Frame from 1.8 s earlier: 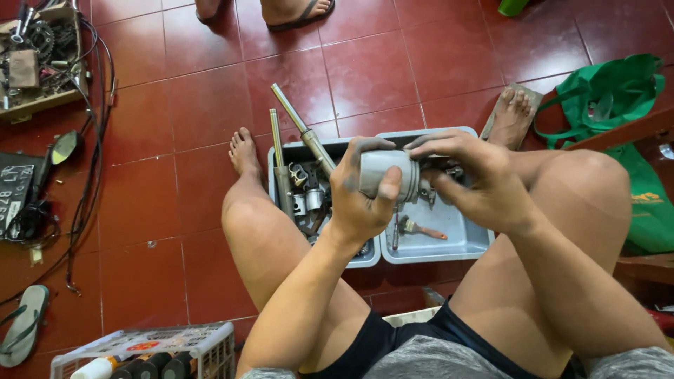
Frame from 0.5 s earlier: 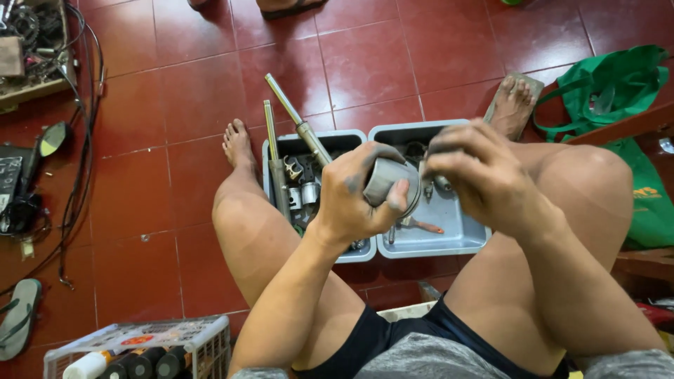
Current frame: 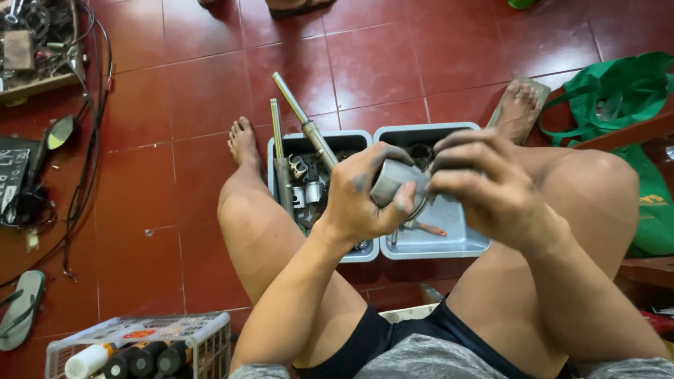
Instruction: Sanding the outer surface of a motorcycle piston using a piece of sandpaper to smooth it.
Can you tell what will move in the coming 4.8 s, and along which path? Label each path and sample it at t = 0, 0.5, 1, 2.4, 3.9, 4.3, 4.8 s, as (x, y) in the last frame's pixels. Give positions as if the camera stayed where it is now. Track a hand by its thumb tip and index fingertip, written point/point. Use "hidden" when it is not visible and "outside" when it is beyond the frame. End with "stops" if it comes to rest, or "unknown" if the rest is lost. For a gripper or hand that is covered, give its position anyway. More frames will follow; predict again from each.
silver motorcycle piston: (399, 187) (374, 192) (360, 186) (381, 162) (371, 160) (383, 163) (393, 174)
small piece of sandpaper: hidden (408, 169) (394, 224) hidden (370, 143) hidden hidden
left hand: (408, 189)/(405, 159) (375, 188)/(390, 161) (377, 212)/(363, 155) (355, 135)/(391, 134) (344, 141)/(375, 131) (359, 143)/(396, 141) (358, 152)/(401, 147)
right hand: (437, 185)/(433, 183) (410, 173)/(401, 168) (395, 207)/(375, 207) (389, 202)/(388, 164) (389, 213)/(386, 140) (382, 237)/(375, 164) (431, 193)/(404, 159)

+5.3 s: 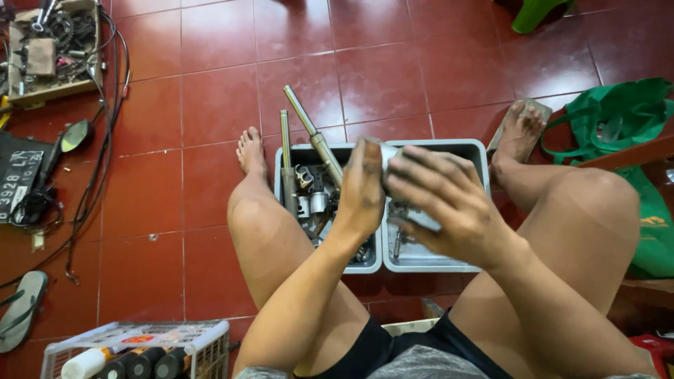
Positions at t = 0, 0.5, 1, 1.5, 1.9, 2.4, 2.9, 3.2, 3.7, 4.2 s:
silver motorcycle piston: (388, 166) (434, 163) (433, 162) (428, 176) (417, 162) (400, 148) (400, 117) (368, 129) (401, 131) (414, 145)
small piece of sandpaper: hidden hidden hidden hidden hidden (449, 155) (477, 143) (469, 146) (467, 143) hidden
left hand: (374, 151)/(385, 155) (442, 186)/(425, 166) (434, 171)/(418, 165) (432, 180)/(417, 171) (421, 156)/(410, 175) (364, 132)/(388, 131) (375, 180)/(402, 137) (368, 209)/(380, 148) (413, 199)/(419, 144) (385, 178)/(424, 140)
right hand: (392, 216)/(389, 180) (454, 149)/(443, 133) (436, 166)/(436, 131) (439, 169)/(437, 126) (417, 183)/(427, 138) (459, 174)/(477, 145) (491, 148)/(495, 133) (486, 149)/(489, 136) (483, 152)/(492, 137) (430, 168)/(429, 139)

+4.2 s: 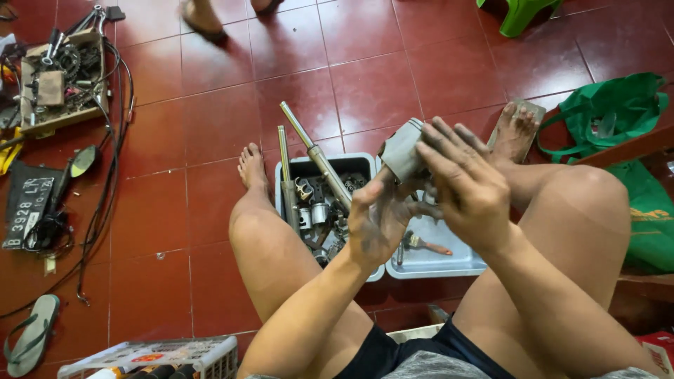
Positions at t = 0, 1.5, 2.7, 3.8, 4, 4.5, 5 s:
silver motorcycle piston: (406, 152) (384, 165) (398, 160) (426, 152) (433, 151) (420, 169) (411, 177)
small piece of sandpaper: hidden hidden hidden (438, 136) (446, 129) (428, 147) hidden
left hand: (379, 186)/(416, 147) (348, 173)/(392, 157) (350, 186)/(407, 157) (318, 149)/(403, 154) (371, 153)/(407, 151) (416, 197)/(411, 164) (428, 190)/(406, 191)
right hand: (423, 174)/(419, 146) (409, 219)/(402, 128) (399, 215)/(383, 158) (426, 157)/(423, 123) (439, 147)/(437, 115) (428, 158)/(417, 136) (410, 196)/(404, 156)

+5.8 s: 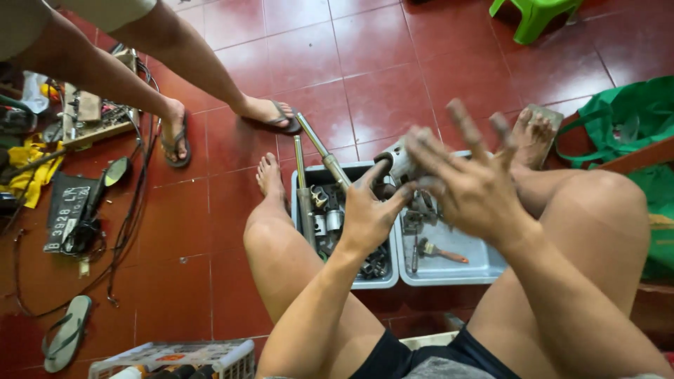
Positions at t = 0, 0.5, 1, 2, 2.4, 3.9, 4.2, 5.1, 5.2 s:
silver motorcycle piston: (400, 163) (387, 155) (391, 155) (412, 175) (407, 195) (429, 187) (454, 184) (422, 199) (420, 197)
small piece of sandpaper: hidden (402, 146) hidden hidden (425, 194) hidden hidden (411, 190) (424, 180)
left hand: (413, 191)/(390, 160) (387, 166)/(391, 162) (372, 160)/(383, 175) (423, 193)/(415, 189) (426, 212)/(408, 197) (395, 185)/(413, 189) (428, 225)/(434, 178) (433, 223)/(432, 178) (436, 217)/(427, 185)
right hand: (413, 181)/(406, 139) (416, 178)/(406, 134) (426, 197)/(411, 131) (442, 185)/(413, 134) (437, 236)/(416, 189) (431, 214)/(433, 154) (455, 198)/(455, 164) (434, 225)/(423, 184) (442, 212)/(431, 178)

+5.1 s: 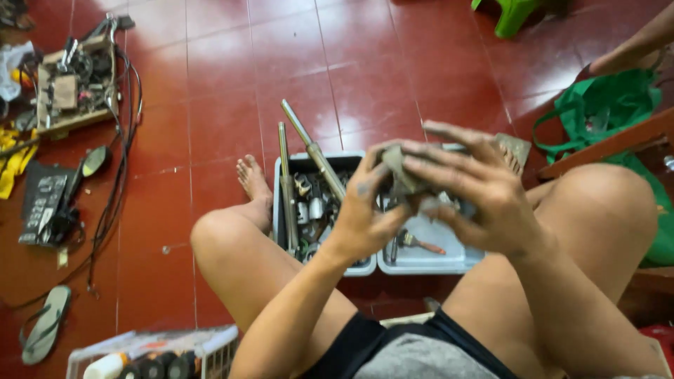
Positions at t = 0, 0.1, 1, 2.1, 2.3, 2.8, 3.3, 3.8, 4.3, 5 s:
silver motorcycle piston: (411, 179) (409, 176) (385, 181) (368, 176) (383, 187) (374, 185) (363, 188) (372, 196) (358, 188) (381, 199)
small piece of sandpaper: (400, 168) (413, 159) hidden (365, 182) (380, 160) (359, 196) (377, 176) (358, 188) (369, 195) (404, 173)
left hand: (422, 202)/(420, 158) (424, 196)/(416, 165) (359, 177)/(391, 174) (333, 168)/(366, 160) (346, 171)/(385, 164) (335, 168)/(374, 168) (324, 169)/(373, 157) (337, 176)/(379, 167) (327, 173)/(365, 165) (344, 185)/(380, 180)
right hand: (421, 203)/(412, 163) (430, 190)/(419, 157) (399, 197)/(385, 174) (379, 234)/(366, 189) (392, 215)/(383, 162) (384, 253)/(365, 207) (391, 229)/(377, 180) (382, 251)/(365, 195) (385, 244)/(366, 201) (408, 204)/(396, 178)

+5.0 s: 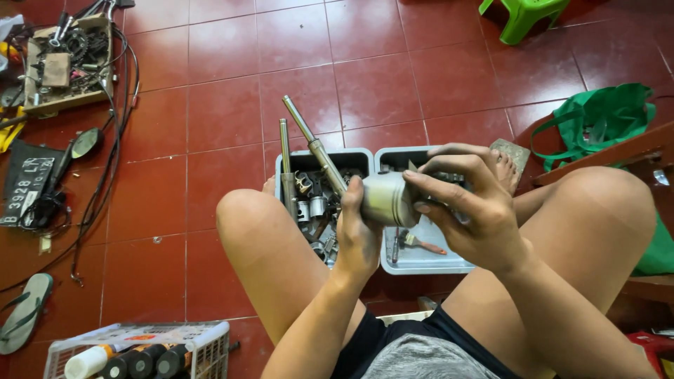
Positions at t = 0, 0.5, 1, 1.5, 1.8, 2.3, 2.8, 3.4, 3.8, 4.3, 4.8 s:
silver motorcycle piston: (388, 199) (396, 203) (394, 206) (401, 206) (401, 206) (393, 202) (406, 190) (407, 194) (403, 199) (399, 205) (395, 209)
small piece of sandpaper: (415, 175) (418, 178) (420, 181) (423, 184) (422, 182) (420, 177) (435, 174) (435, 182) (434, 187) (433, 195) hidden
left hand: (351, 184)/(386, 180) (364, 193)/(392, 184) (362, 196)/(388, 184) (373, 210)/(395, 203) (372, 209)/(400, 209) (362, 182)/(397, 205) (374, 196)/(391, 179) (421, 218)/(414, 183) (431, 232)/(409, 201) (426, 229)/(400, 217) (406, 207)/(415, 204)
right hand: (417, 206)/(407, 180) (428, 205)/(411, 196) (423, 200)/(412, 188) (429, 192)/(416, 177) (429, 189)/(416, 176) (436, 191)/(416, 184) (439, 179)/(426, 157) (435, 188)/(419, 174) (438, 190)/(422, 171) (435, 198)/(420, 180) (434, 205)/(417, 197)

